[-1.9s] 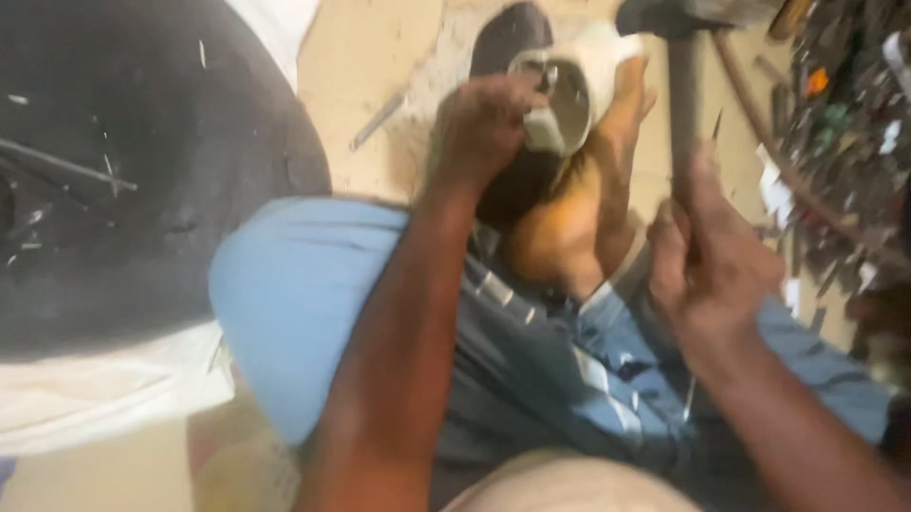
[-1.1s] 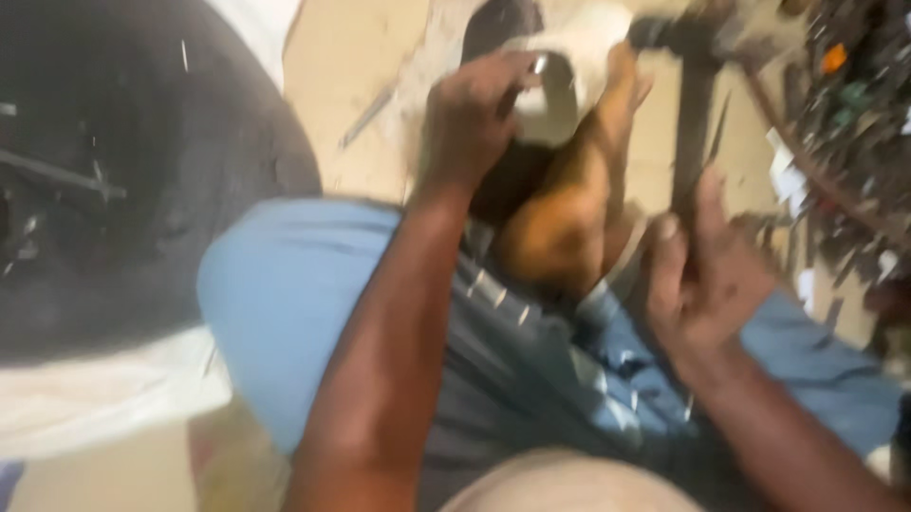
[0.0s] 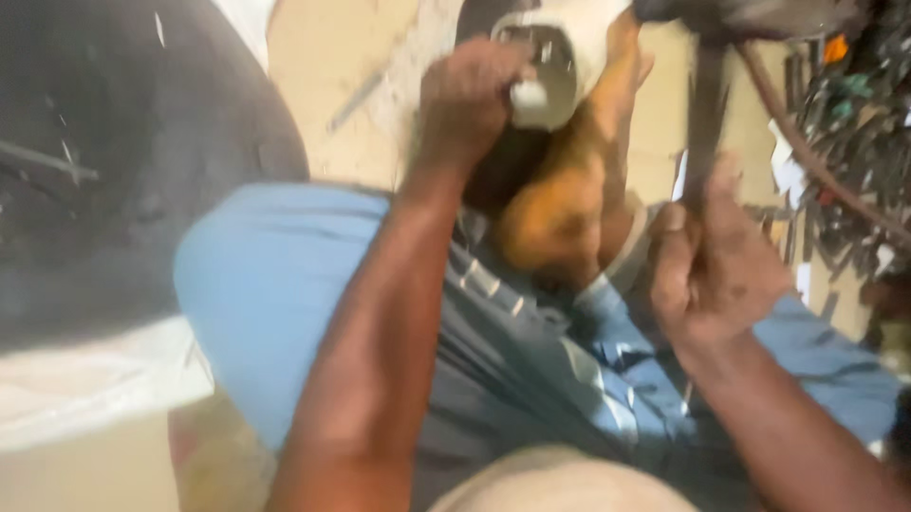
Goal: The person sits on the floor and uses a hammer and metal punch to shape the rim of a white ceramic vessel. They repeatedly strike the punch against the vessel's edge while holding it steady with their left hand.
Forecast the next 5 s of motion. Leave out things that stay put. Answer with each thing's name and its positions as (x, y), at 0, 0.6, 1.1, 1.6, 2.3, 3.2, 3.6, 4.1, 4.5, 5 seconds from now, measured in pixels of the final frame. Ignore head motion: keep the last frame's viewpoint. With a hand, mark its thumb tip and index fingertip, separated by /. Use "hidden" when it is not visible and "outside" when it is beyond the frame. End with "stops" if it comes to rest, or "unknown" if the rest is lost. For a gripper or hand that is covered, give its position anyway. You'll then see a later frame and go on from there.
hammer: (706, 100) (588, 118) (590, 123) (585, 120) (570, 97) (642, 84) (558, 96) (563, 83) (566, 86) (570, 90)
dark metal punch: (538, 54) hidden hidden hidden (525, 33) (524, 74) (507, 71) (511, 62) (535, 29) (522, 46)
left hand: (512, 79)/(516, 66) (506, 78)/(516, 63) (508, 59)/(512, 53) (491, 71)/(510, 59) (495, 66)/(495, 55) (517, 78)/(511, 63) (505, 64)/(503, 55) (500, 54)/(507, 49) (503, 82)/(501, 81) (502, 84)/(506, 80)
right hand: (653, 218)/(665, 170) (637, 236)/(638, 179) (631, 235)/(637, 177) (628, 231)/(620, 179) (639, 191)/(638, 134) (636, 209)/(648, 146) (610, 203)/(607, 140) (629, 164)/(606, 135) (618, 196)/(609, 162) (611, 210)/(612, 159)

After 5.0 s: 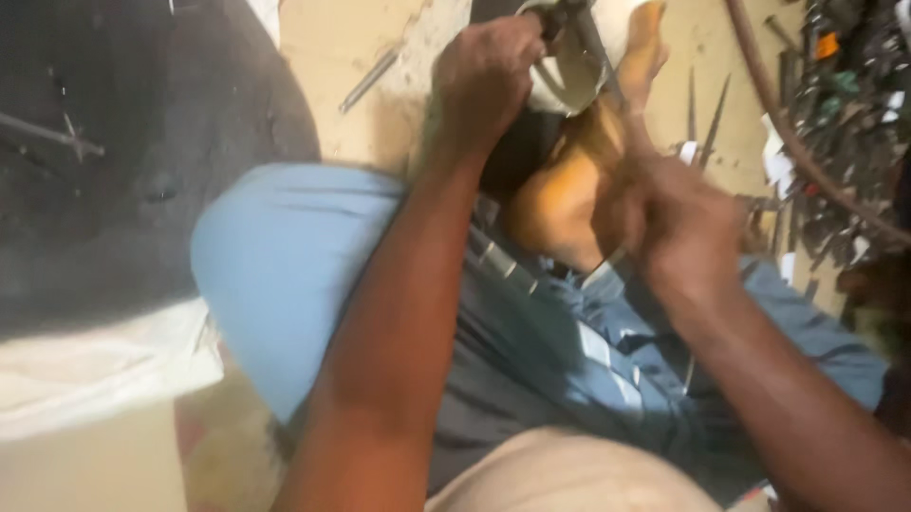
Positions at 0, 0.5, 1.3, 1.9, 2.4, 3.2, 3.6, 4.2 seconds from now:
hammer: (605, 74) (702, 81) (627, 105) (573, 401) (618, 416) (592, 374) (610, 412) hidden
dark metal punch: (548, 26) (546, 45) (543, 53) (478, 133) (535, 222) stops
left hand: (526, 65)/(531, 60) (535, 60)/(542, 45) (545, 50)/(540, 51) (468, 149)/(452, 145) (403, 138)/(396, 139) (570, 401)/(572, 342) (575, 410)/(543, 347) (581, 268)/(560, 237)
right hand: (639, 202)/(644, 149) (688, 207)/(726, 158) (655, 198)/(677, 133) (640, 464)/(601, 427) (677, 471)/(632, 432) (632, 414)/(612, 396) (661, 457)/(621, 430) (808, 358)/(789, 342)

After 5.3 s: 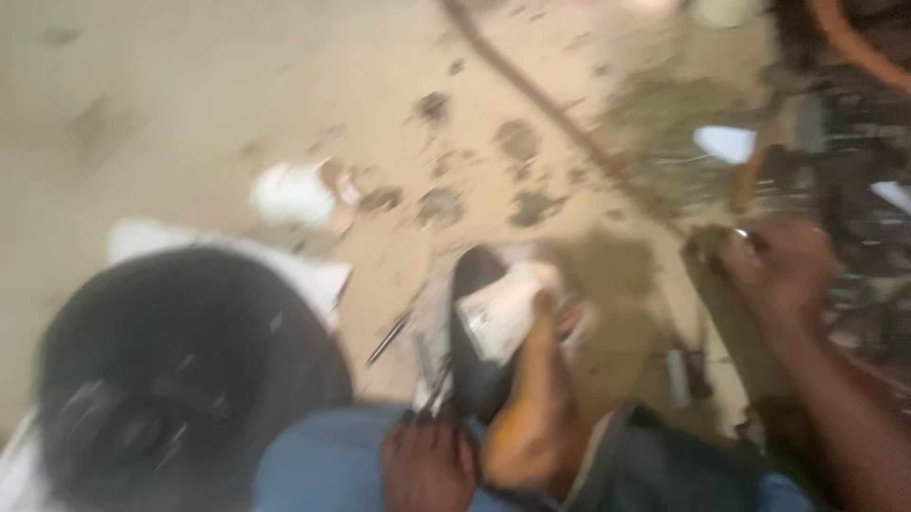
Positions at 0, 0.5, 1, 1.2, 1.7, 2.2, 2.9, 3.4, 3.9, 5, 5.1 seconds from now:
hammer: hidden hidden hidden outside (537, 384) (456, 341) (482, 304) (462, 322) (428, 333) (416, 326) (425, 290)
shiny metal punch: (742, 239) (558, 504) (406, 327) (412, 324) (431, 312) (440, 298) (440, 289) (438, 301) stops
left hand: (490, 392)/(479, 361) outside (418, 339)/(412, 329) (418, 332)/(420, 316) (431, 320)/(434, 310) (437, 306)/(434, 297) (438, 308)/(440, 305) (438, 308)/(436, 300) (434, 304)/(436, 302) (436, 309)/(446, 314) (438, 318)/(441, 310)
right hand: (730, 248)/(736, 231) outside/(571, 491) (524, 478)/(524, 451) (543, 477)/(544, 450) (568, 466)/(568, 409) (495, 402)/(466, 369) (502, 401)/(478, 355) (504, 398)/(479, 354) (480, 392)/(457, 356) (465, 371)/(446, 339) (467, 372)/(450, 337)

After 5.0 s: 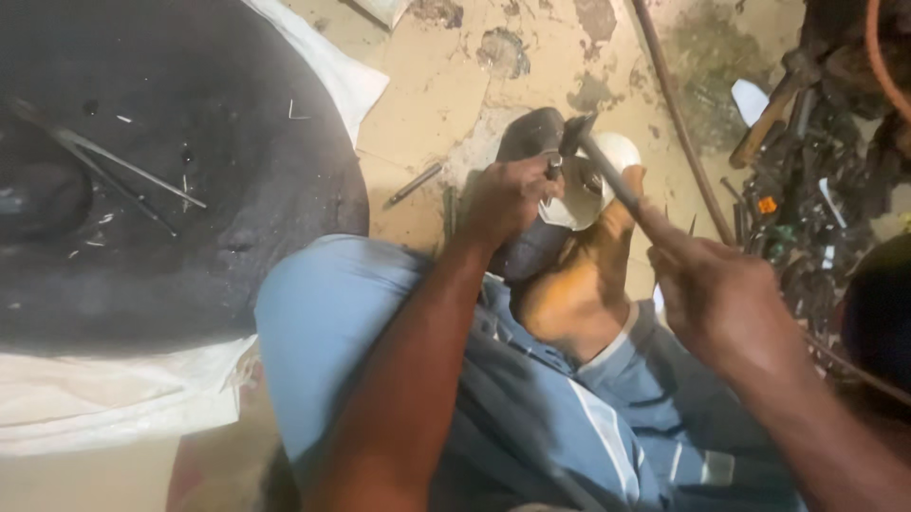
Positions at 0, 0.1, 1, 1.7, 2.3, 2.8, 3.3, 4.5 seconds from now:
hammer: (612, 178) (688, 135) (612, 188) (674, 184) (690, 224) (739, 204) (697, 175) (601, 168)
white vessel: (587, 179) (587, 179) (587, 179) (587, 179) (587, 179) (587, 179) (587, 179) (600, 196)
shiny metal punch: (552, 169) (565, 161) (553, 175) (579, 150) (571, 180) (580, 165) (566, 163) hidden
left hand: (552, 172)/(560, 183) (557, 182)/(562, 175) (557, 180)/(564, 174) (567, 188)/(569, 176) (562, 181)/(583, 153) (575, 175)/(565, 173) (567, 170)/(564, 163) (549, 167)/(560, 158)
right hand: (668, 250)/(661, 207) (692, 252)/(695, 205) (672, 273)/(661, 225) (681, 297)/(680, 240) (697, 300)/(731, 253) (704, 294)/(730, 256) (693, 276)/(714, 217) (608, 221)/(624, 174)

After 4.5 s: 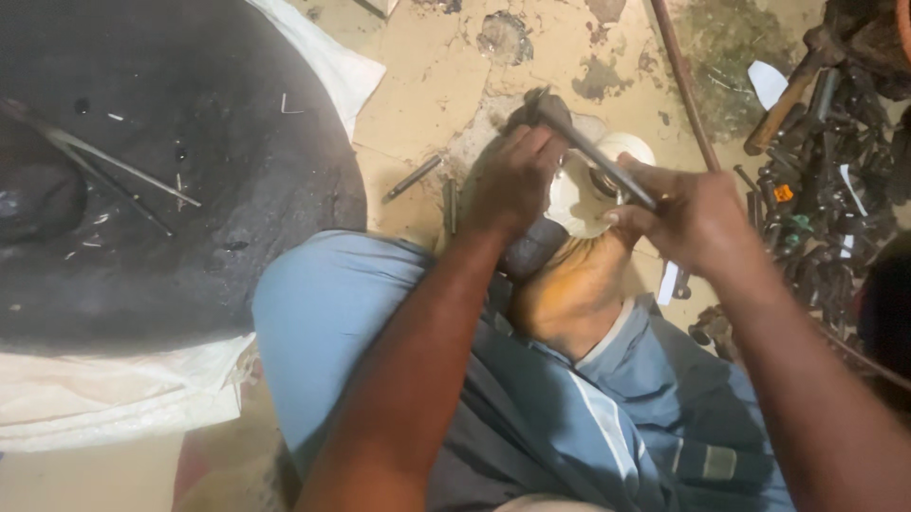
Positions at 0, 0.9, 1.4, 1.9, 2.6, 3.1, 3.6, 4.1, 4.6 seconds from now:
hammer: (598, 156) (592, 146) (729, 172) (710, 136) (619, 179) (617, 181) (624, 177) (762, 146) (725, 153)
shiny metal punch: hidden (524, 169) (572, 170) (565, 159) (550, 175) (553, 162) (563, 162) (553, 138) (574, 168)
left hand: (545, 156)/(556, 147) (527, 194)/(523, 176) (576, 180)/(581, 154) (556, 172)/(566, 160) (557, 164)/(566, 136) (558, 165)/(558, 168) (558, 175)/(559, 163) (553, 160)/(558, 156) (560, 183)/(565, 167)
right hand: (605, 210)/(622, 162) (605, 205)/(627, 151) (733, 265)/(748, 204) (737, 261)/(733, 206) (683, 264)/(672, 206) (673, 268)/(660, 205) (661, 270)/(649, 219) (743, 248)/(774, 179) (720, 293)/(713, 261)

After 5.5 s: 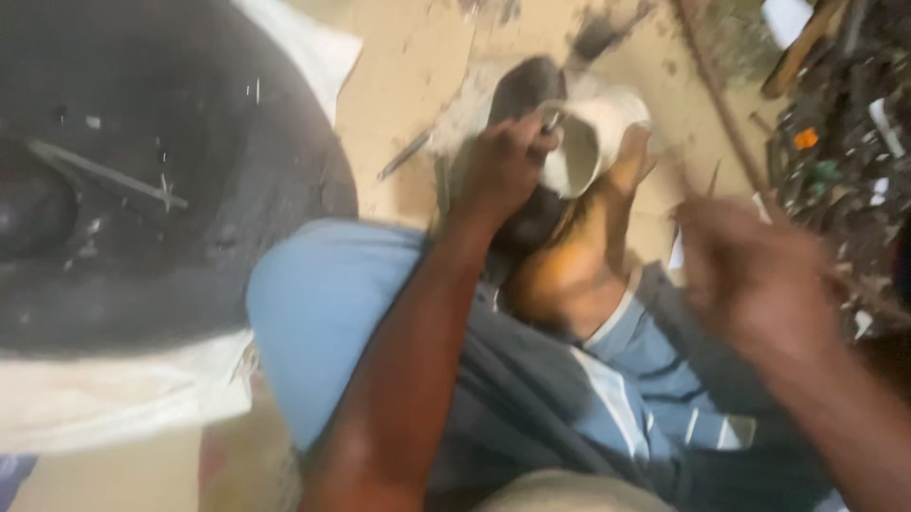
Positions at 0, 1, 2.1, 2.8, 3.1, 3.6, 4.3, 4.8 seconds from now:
hammer: (658, 121) (687, 89) (684, 110) (673, 165) (691, 132) (611, 162) (605, 149) (587, 402)
shiny metal punch: (548, 125) (548, 132) (550, 124) (551, 149) (552, 138) (534, 139) (528, 137) (533, 292)
left hand: (546, 147)/(545, 141) (553, 147)/(540, 143) (533, 160)/(536, 134) (533, 148)/(557, 125) (540, 150)/(546, 139) (549, 150)/(546, 144) (531, 152)/(529, 148) (577, 198)/(611, 111)
right hand: (693, 253)/(677, 203) (718, 205)/(724, 153) (705, 231)/(720, 182) (698, 243)/(701, 184) (720, 250)/(725, 200) (673, 258)/(664, 203) (668, 251)/(668, 195) (649, 462)/(614, 412)

